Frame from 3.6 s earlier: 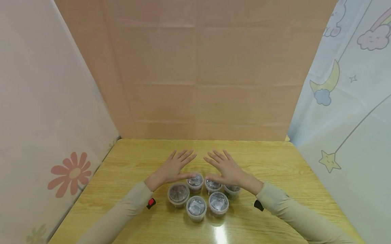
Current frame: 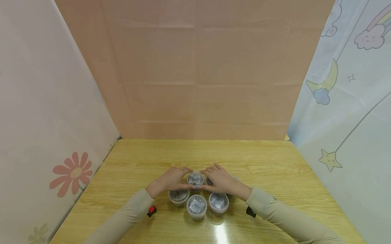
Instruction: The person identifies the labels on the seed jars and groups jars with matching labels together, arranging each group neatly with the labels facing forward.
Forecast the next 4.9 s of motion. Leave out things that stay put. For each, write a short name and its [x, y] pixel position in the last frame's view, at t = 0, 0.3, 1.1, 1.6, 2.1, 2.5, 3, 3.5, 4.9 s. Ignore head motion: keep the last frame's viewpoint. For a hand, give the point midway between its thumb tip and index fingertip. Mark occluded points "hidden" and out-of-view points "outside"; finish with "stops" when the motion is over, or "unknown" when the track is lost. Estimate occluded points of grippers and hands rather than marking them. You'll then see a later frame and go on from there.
clear seed jar with purple label: [195, 181] [195, 181] [194, 179] [195, 178] [195, 176] [195, 175] [196, 174] [196, 173] [198, 171]
left hand: [196, 181] [197, 181] [196, 180] [196, 179] [196, 176] [197, 175] [198, 175] [198, 174] [199, 171]
right hand: [202, 181] [202, 181] [201, 180] [201, 179] [202, 176] [202, 175] [202, 174] [203, 174] [204, 171]

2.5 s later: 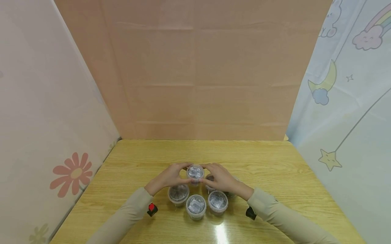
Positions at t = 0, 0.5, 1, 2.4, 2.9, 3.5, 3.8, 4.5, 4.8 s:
clear seed jar with purple label: [195, 174] [195, 173] [196, 173] [197, 171] [197, 169] stops
left hand: [196, 174] [197, 174] [198, 173] [198, 171] [198, 169] [199, 168] stops
right hand: [202, 175] [202, 173] [202, 174] [204, 170] [204, 168] stops

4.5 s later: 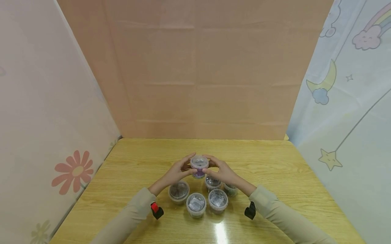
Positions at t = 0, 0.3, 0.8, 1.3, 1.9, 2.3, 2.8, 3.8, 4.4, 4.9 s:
right hand: [206, 165] [206, 165] [205, 163] [205, 163] [206, 162] [206, 161] [205, 162] [206, 161] [207, 159] [209, 157]

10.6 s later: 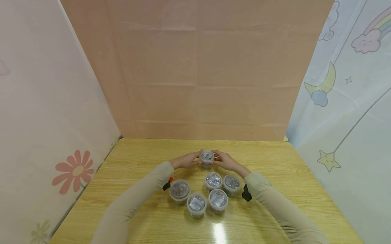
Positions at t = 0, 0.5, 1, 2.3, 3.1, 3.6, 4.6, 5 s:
left hand: [206, 157] [205, 158] [204, 158] [203, 163] [206, 169] [206, 173] [209, 181] [209, 182]
right hand: [213, 158] [214, 157] [218, 155] [221, 161] [220, 166] [219, 172] [218, 180] [218, 182]

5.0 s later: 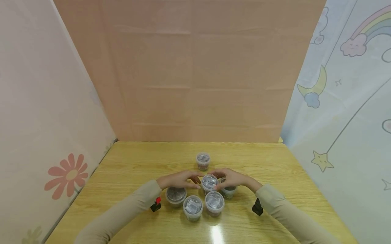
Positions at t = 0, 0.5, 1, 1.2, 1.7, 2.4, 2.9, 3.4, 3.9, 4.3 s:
clear seed jar with purple label: [209, 184] [209, 184] [209, 183] [209, 182] [209, 180] [209, 177] [207, 174] [206, 174] stops
left hand: [205, 184] [206, 184] [206, 183] [206, 182] [207, 179] [209, 176] [209, 173] [207, 172] stops
right hand: [214, 184] [213, 184] [213, 183] [213, 182] [213, 179] [213, 175] [213, 172] stops

